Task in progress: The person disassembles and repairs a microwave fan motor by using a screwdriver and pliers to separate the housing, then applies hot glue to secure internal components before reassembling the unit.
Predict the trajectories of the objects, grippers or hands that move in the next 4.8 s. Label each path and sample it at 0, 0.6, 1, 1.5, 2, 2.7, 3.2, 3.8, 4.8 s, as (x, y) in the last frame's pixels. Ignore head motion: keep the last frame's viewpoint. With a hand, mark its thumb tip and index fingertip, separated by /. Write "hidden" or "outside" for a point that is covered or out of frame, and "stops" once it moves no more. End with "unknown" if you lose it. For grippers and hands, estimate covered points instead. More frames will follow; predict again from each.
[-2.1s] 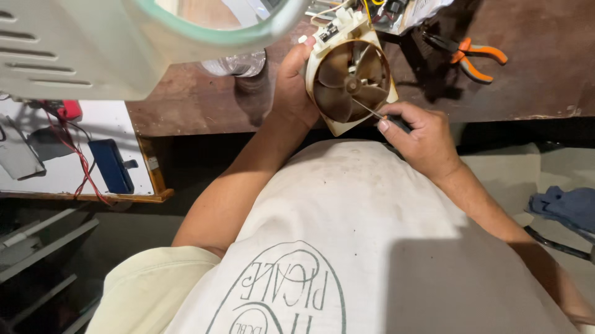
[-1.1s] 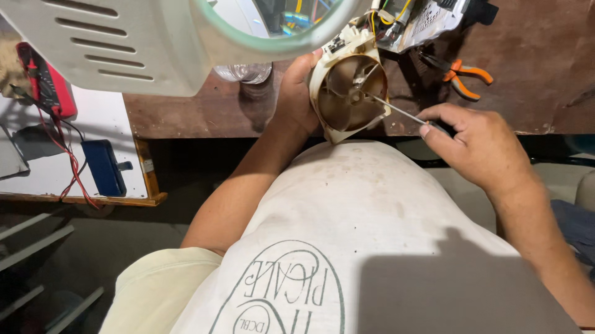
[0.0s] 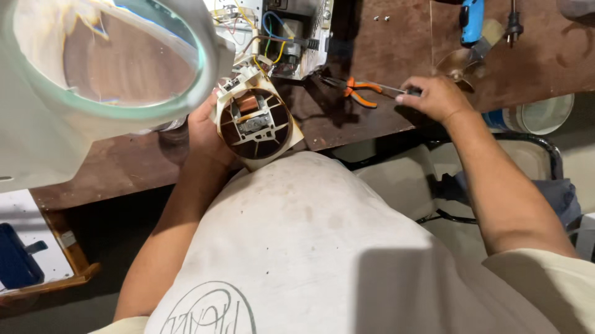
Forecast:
fan motor in cream plastic housing: (256, 119) (258, 124) (257, 123) (261, 120) (267, 117) (284, 119) stops
screwdriver with black and orange handle: (402, 91) (390, 104) (416, 67) (412, 65) (419, 51) (312, 108) (305, 100) (307, 103) (308, 106)
left hand: (219, 81)/(245, 83) (223, 90)/(242, 96) (222, 91)/(241, 94) (224, 88)/(247, 89) (231, 96)/(253, 90) (251, 103)/(255, 111) stops
right hand: (399, 99)/(401, 90) (391, 105)/(392, 99) (407, 80)/(419, 62) (363, 103)/(369, 77) (423, 62)/(422, 51) (330, 115)/(310, 97) (325, 114)/(309, 93) (327, 113)/(308, 94) (326, 119)/(310, 103)

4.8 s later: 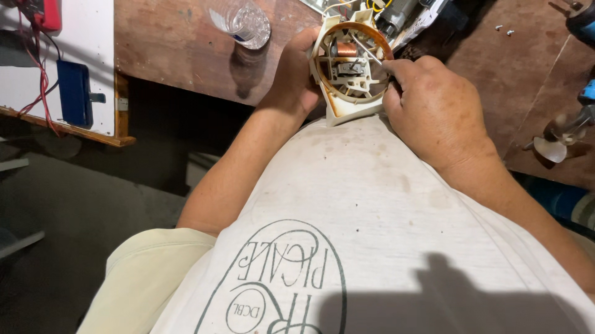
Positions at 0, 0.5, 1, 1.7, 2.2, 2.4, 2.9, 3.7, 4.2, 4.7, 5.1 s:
fan motor in cream plastic housing: (352, 67) (353, 67) (352, 68) (355, 71) (351, 78) (352, 79) (356, 65) (360, 74) (360, 73) (354, 65) (356, 66)
screwdriver with black and orange handle: (383, 65) (382, 63) (393, 62) (396, 47) (386, 50) (383, 49) (383, 54) (385, 70) (384, 69) (405, 69) (383, 61)
left hand: (329, 40)/(333, 47) (333, 38)/(347, 45) (329, 35)/(341, 45) (339, 22)/(339, 5) (344, 37)/(334, 26) (344, 38)/(330, 28) (343, 42)/(336, 21) (351, 48)/(334, 54) (339, 35)/(325, 43) (349, 33)/(339, 24) (351, 35)/(339, 20)
right hand: (393, 89)/(385, 68) (391, 84)/(384, 64) (408, 82)/(396, 62) (375, 72)/(386, 59) (372, 75)/(383, 64) (372, 74)/(382, 66) (364, 81)/(383, 57) (363, 89)/(383, 64) (362, 88)/(380, 64) (416, 90)/(413, 65) (397, 88)/(389, 64)

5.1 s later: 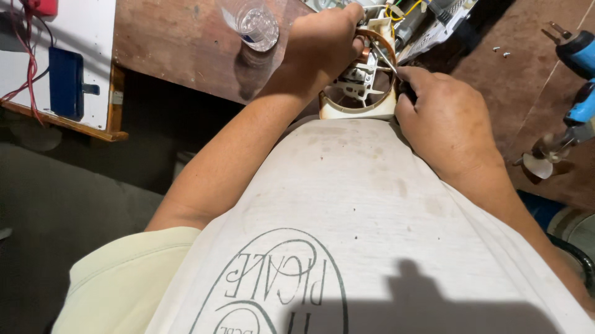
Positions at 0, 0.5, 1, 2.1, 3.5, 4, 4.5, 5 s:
fan motor in cream plastic housing: (363, 74) (358, 73) (361, 77) (354, 75) (361, 81) (364, 85) (377, 89) (363, 84)
screwdriver with black and orange handle: (395, 71) (389, 75) (390, 79) (386, 77) (404, 79) (407, 87) (408, 81) (405, 78)
left hand: (359, 44)/(349, 28) (355, 41)/(347, 25) (353, 41)/(348, 32) (351, 43)/(340, 31) (347, 30)/(342, 17) (378, 3)/(395, 4) outside outside
right hand: (405, 98)/(398, 74) (394, 99)/(401, 92) (393, 102)/(399, 95) (390, 98)/(399, 93) (382, 100)/(388, 90) (385, 108)/(392, 84) (389, 96)/(400, 75) (387, 102)/(389, 87)

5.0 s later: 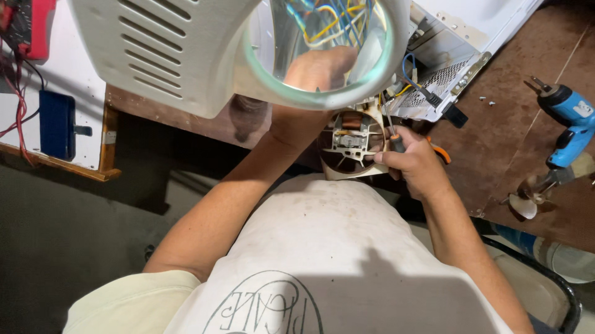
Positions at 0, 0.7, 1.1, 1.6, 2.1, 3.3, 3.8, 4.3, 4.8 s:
fan motor in cream plastic housing: (353, 137) (323, 140) (317, 136) (309, 135) (310, 147) (342, 143) (324, 134) (332, 136) (333, 144)
screwdriver with black and orange handle: (393, 135) (401, 151) (398, 135) (393, 110) (399, 116) (387, 136) (461, 142) (463, 137) (463, 137)
orange-handled needle-nose pliers: (437, 150) (437, 150) (437, 150) (437, 150) (437, 150) (437, 150) (437, 150) (422, 146) (372, 172)
left hand: (355, 79)/(347, 76) (324, 105)/(322, 110) (322, 108)/(323, 114) (310, 108)/(309, 113) (309, 120)/(302, 130) (329, 142)/(327, 115) (335, 159)/(311, 149) (343, 175)/(322, 132) (339, 179)/(328, 143)
right hand: (376, 157)/(378, 140) (379, 158)/(379, 152) (368, 131)/(374, 118) (364, 97)/(364, 99) (372, 114)/(371, 113) (371, 137)/(375, 135) (453, 151)/(468, 137) (418, 159)/(436, 149) (378, 187)/(371, 181)

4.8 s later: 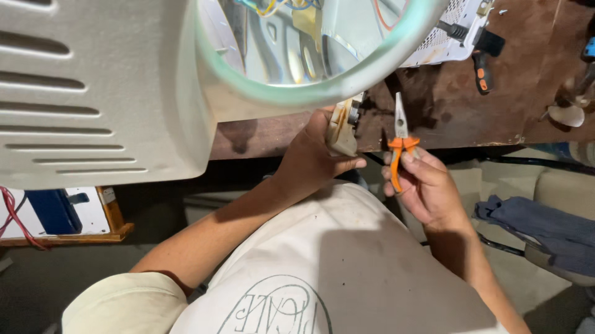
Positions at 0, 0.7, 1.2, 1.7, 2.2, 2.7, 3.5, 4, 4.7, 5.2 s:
fan motor in cream plastic housing: (344, 125) (347, 130) (345, 135) (342, 142) (335, 125) (346, 106) (351, 107) (348, 109) (340, 117) (329, 132)
orange-handled needle-nose pliers: (401, 144) (374, 133) (371, 134) (370, 142) (370, 137) (374, 138) (379, 137) (402, 144) (405, 146) (430, 112)
left hand: (365, 162)/(337, 125) (379, 167)/(366, 128) (374, 162)/(364, 157) (369, 165)/(347, 143) (352, 163)/(342, 123) (344, 150)/(337, 107) (344, 156)/(327, 127) (370, 169)/(353, 116) (323, 124)/(309, 130) (325, 88)/(323, 81)
right hand: (407, 154)/(395, 149) (381, 140)/(368, 155) (383, 136)/(369, 157) (375, 157)/(368, 163) (377, 154)/(365, 161) (379, 156)/(366, 164) (373, 152)/(356, 159) (395, 164)/(387, 161) (419, 160)/(394, 157) (433, 136)/(459, 128)

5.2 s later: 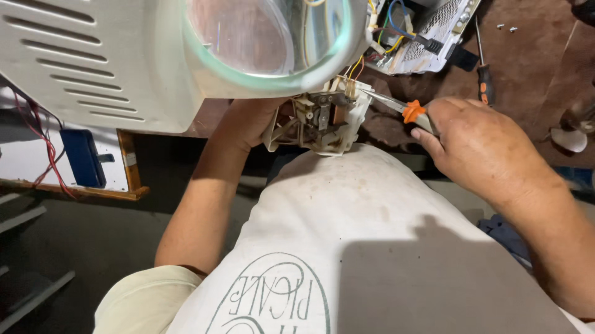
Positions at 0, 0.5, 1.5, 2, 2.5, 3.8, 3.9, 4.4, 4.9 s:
fan motor in cream plastic housing: (318, 119) (317, 109) (330, 104) (339, 106) (326, 106) (330, 109) (330, 108) (318, 107) (292, 119)
orange-handled needle-nose pliers: (412, 111) (414, 91) (405, 100) (426, 86) (434, 93) (397, 112) (395, 112) (419, 85) (435, 117)
left hand: (316, 77)/(320, 72) (329, 50)/(330, 60) (332, 42)/(339, 36) (300, 74)/(308, 68) (290, 87)/(298, 85) (276, 95)/(281, 103) (274, 94)/(279, 104) (288, 54)/(289, 77) (258, 89)/(258, 113)
right hand: (417, 135)/(443, 131) (423, 115)/(450, 111) (403, 114)/(427, 121) (413, 95)/(429, 106) (434, 114)/(459, 125) (391, 125)/(410, 129) (391, 125)/(409, 129) (410, 104)/(429, 113) (437, 129)/(450, 136)

